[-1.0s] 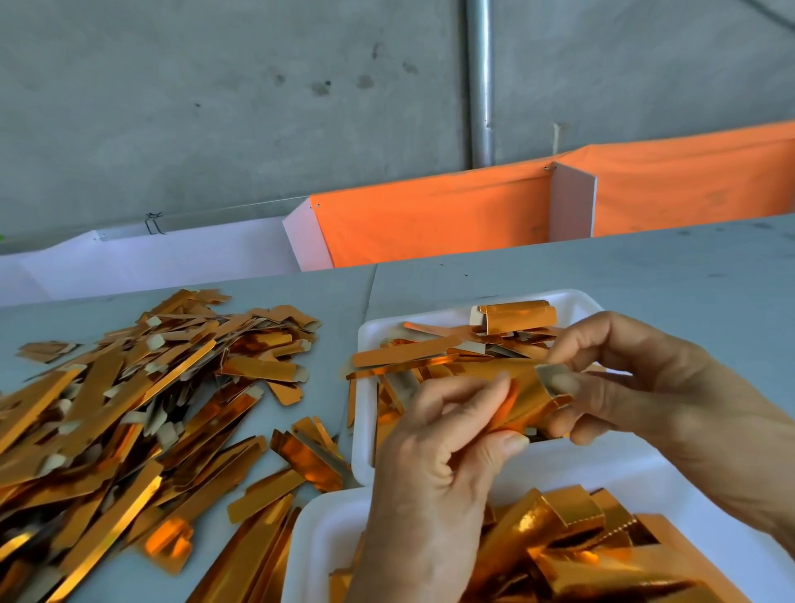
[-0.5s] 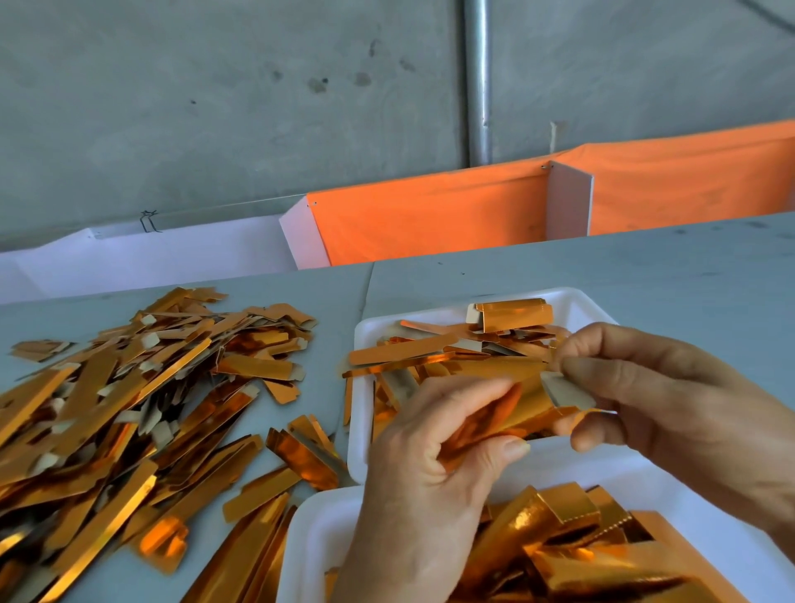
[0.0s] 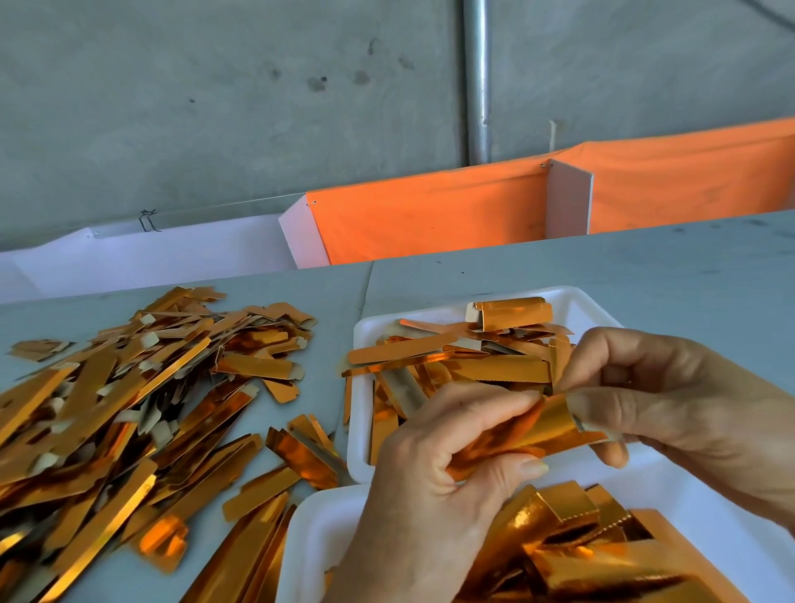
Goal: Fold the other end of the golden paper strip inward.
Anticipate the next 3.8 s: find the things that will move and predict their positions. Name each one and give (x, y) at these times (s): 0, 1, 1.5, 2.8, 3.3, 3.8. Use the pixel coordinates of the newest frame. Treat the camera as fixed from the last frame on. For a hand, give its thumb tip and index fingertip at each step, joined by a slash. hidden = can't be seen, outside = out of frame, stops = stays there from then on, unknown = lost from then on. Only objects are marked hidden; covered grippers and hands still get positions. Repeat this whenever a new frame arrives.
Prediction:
small golden foil paper box: (522, 430) (504, 419) (507, 420) (512, 419) (528, 423) (509, 433)
left hand: (546, 460)/(553, 394) (535, 444)/(529, 376) (521, 449)/(523, 382) (521, 448)/(543, 389) (534, 446)/(550, 386) (544, 468)/(531, 392)
right hand: (573, 426)/(569, 415) (547, 414)/(557, 398) (590, 419)/(537, 389) (559, 422)/(546, 400) (582, 405)/(548, 393) (575, 406)/(541, 410)

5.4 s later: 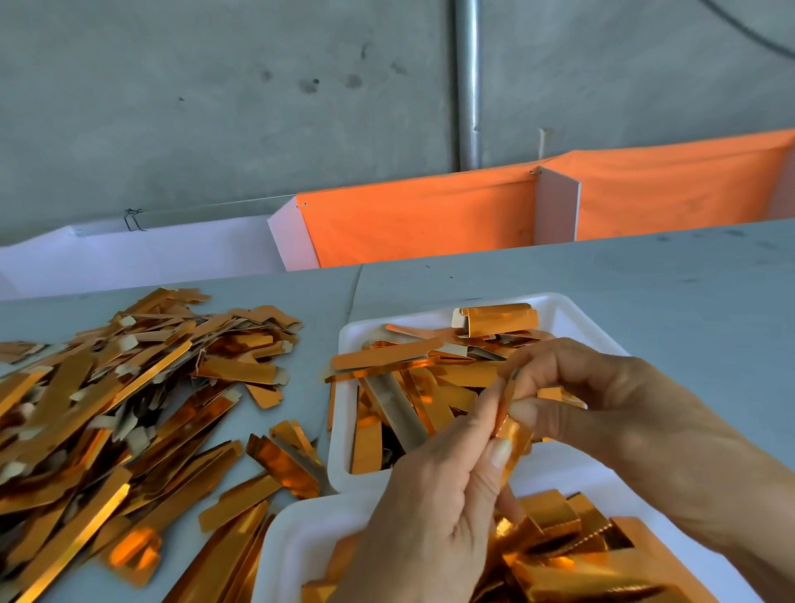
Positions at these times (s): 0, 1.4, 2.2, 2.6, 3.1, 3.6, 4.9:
small golden foil paper box: (511, 435) (479, 431) (474, 443) (483, 445) stops
left hand: (516, 452)/(534, 365) (522, 463)/(515, 383) (511, 456)/(524, 386) (510, 461)/(527, 391) (514, 464)/(523, 389) (530, 476)/(510, 417) (521, 466)/(524, 429)
right hand: (507, 419)/(507, 421) (541, 401)/(516, 393) (551, 454)/(514, 424) (530, 436)/(513, 421) (532, 454)/(511, 423) (531, 436)/(520, 421) (538, 433)/(515, 415)

